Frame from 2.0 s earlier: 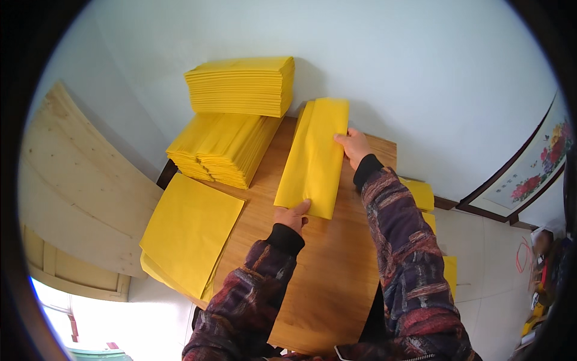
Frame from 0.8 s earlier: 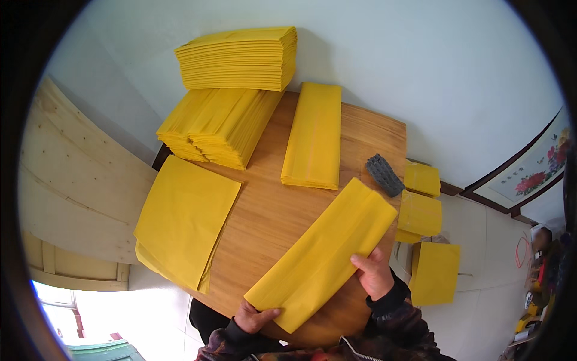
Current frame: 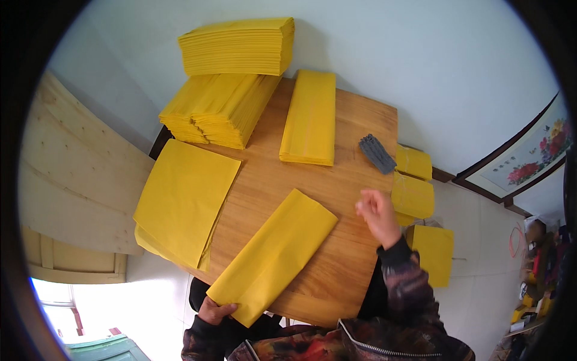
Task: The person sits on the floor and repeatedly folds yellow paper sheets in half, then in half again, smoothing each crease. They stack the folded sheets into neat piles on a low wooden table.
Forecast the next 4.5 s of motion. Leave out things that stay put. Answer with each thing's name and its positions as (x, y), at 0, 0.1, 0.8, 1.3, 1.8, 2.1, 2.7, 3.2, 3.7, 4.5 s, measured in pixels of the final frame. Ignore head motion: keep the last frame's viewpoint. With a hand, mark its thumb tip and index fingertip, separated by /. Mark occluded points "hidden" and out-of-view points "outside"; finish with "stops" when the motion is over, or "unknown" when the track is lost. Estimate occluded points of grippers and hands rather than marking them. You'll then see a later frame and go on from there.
folded yellow paper sheet: (272, 255) (270, 252) (270, 246) (280, 273) stops
folded yellow paper sheet: (310, 116) (310, 116) (310, 116) (311, 118) (300, 169) (281, 204) (273, 295) (341, 284) (349, 282) (348, 285)
left hand: (237, 303)/(236, 286) (234, 301)/(232, 287) (232, 294)/(209, 278) (253, 252)/(254, 234) (279, 195)/(284, 189) (246, 247)/(243, 228) (210, 274)/(217, 254) (330, 209)/(336, 190) (311, 306)/(311, 290) (336, 321)/(331, 293)
right hand: (354, 204)/(356, 197) (347, 176)/(350, 173) (329, 141)/(334, 147) (331, 146)/(331, 148) (308, 199)/(304, 198) (329, 152)/(322, 149) (344, 281)/(336, 271) (356, 314)/(354, 303) (353, 306)/(355, 302) (352, 299)/(353, 300)

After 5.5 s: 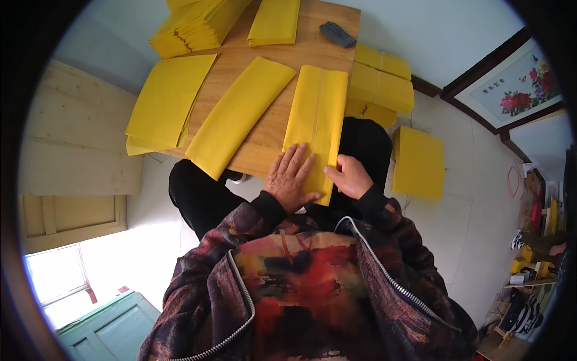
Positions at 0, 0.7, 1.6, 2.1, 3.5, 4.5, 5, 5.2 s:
left hand: (319, 195)/(310, 155) (318, 198)/(307, 157) (319, 201)/(308, 159) (313, 192)/(304, 154) (305, 116)/(298, 92) (335, 136)/(316, 104) (303, 215)/(309, 179) (287, 222)/(295, 194)
right hand: (325, 170)/(332, 174) (291, 149)/(290, 120) (302, 94)/(307, 69) (327, 139)/(334, 116) (321, 139)/(331, 114) (297, 97)/(291, 83) (294, 99)/(289, 76) (293, 98)/(289, 75)

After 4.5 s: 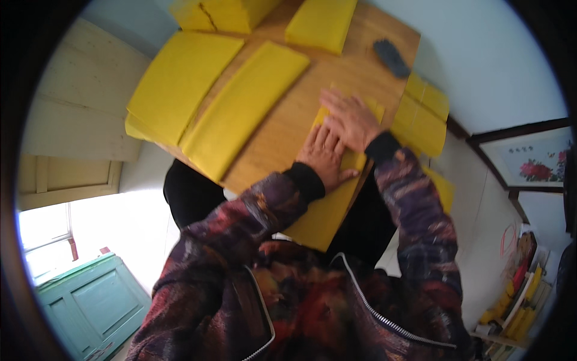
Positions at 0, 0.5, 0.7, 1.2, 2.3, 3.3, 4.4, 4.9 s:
folded yellow paper sheet: (334, 168) (329, 169) (328, 169) (328, 161) (305, 171) (297, 177) (285, 171) (241, 115)
left hand: (355, 176)/(345, 133) (300, 250)/(315, 217) (281, 253)/(296, 229) (277, 209)/(278, 210) (265, 213)/(265, 199) (247, 214)/(248, 203) (230, 212)/(231, 205) (208, 164)/(206, 150)
right hand: (326, 121)/(323, 100) (321, 120)/(323, 90) (321, 118)/(323, 89) (357, 180)/(370, 162) (366, 130)/(380, 123) (367, 146)/(377, 144) (363, 133)/(372, 133) (303, 55)/(308, 51)

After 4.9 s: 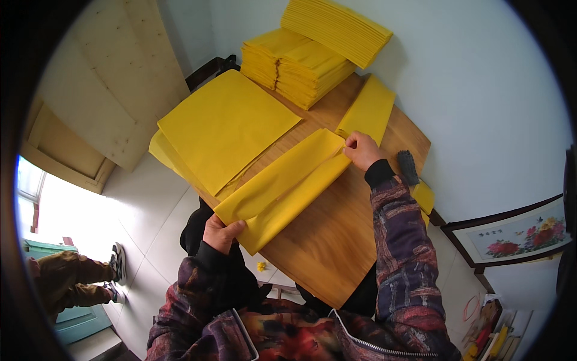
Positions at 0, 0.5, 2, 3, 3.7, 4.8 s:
folded yellow paper sheet: hidden hidden (306, 192) (333, 221) (319, 235) hidden
folded yellow paper sheet: (283, 188) (283, 188) (302, 280) (224, 247) (220, 241) (322, 223)
left hand: (242, 224)/(242, 209) (233, 222)/(234, 206) (260, 289)/(265, 271) (175, 281)/(178, 261) (174, 277)/(177, 256) (293, 267)/(290, 253)
right hand: (345, 149)/(349, 147) (345, 149)/(349, 148) (335, 215)/(352, 208) (336, 256)/(350, 244) (310, 252)/(320, 239) (345, 202)/(342, 194)

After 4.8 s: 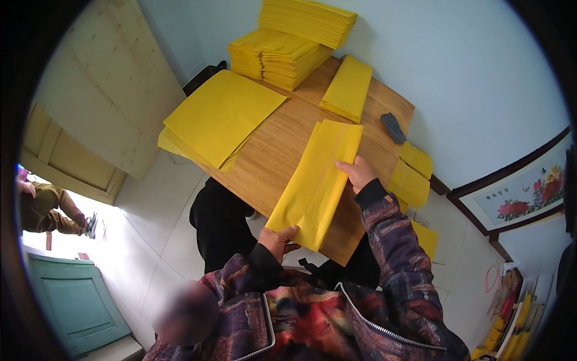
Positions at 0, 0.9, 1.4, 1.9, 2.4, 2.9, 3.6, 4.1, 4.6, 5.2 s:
left hand: (294, 227)/(292, 216) (294, 230)/(296, 228) (288, 231)/(293, 232) (265, 229)/(262, 243) (312, 223)/(322, 195) (317, 230)/(329, 204) (319, 253)/(335, 224) (276, 194)/(276, 186) (281, 205)/(277, 195) (290, 192)/(281, 191)
right hand: (336, 161)/(333, 157) (339, 164)/(344, 165) (340, 166)/(349, 161) (342, 168)/(351, 161) (309, 165)/(310, 146) (306, 172)/(308, 148) (312, 161)/(314, 139) (337, 217)/(344, 204) (328, 226)/(335, 210) (324, 225)/(331, 211)

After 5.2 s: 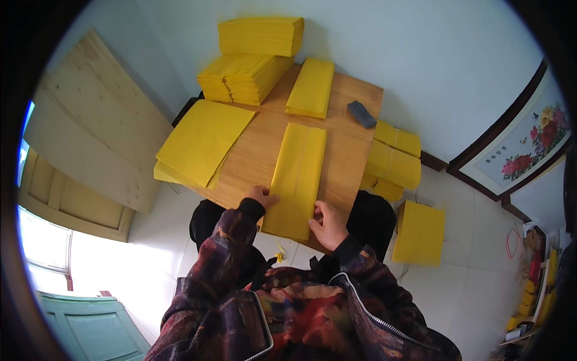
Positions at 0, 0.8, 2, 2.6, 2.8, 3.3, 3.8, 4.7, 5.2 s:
folded yellow paper sheet: (297, 180) (288, 185) (311, 87) stops
left hand: (276, 197)/(269, 198) (268, 202)/(269, 194) (297, 90)/(297, 90) (298, 91)/(296, 91) (297, 93)/(293, 91) (300, 83)/(303, 85) (291, 84)/(290, 85) (213, 209)/(212, 206) (197, 197)/(196, 193)
right hand: (310, 221)/(315, 206) (307, 177)/(309, 172) (326, 81)/(327, 82) (326, 82)/(327, 83) (327, 83)/(329, 84) (323, 84)/(327, 85) (329, 88)/(334, 90) (214, 188)/(209, 173) (214, 178)/(210, 169)

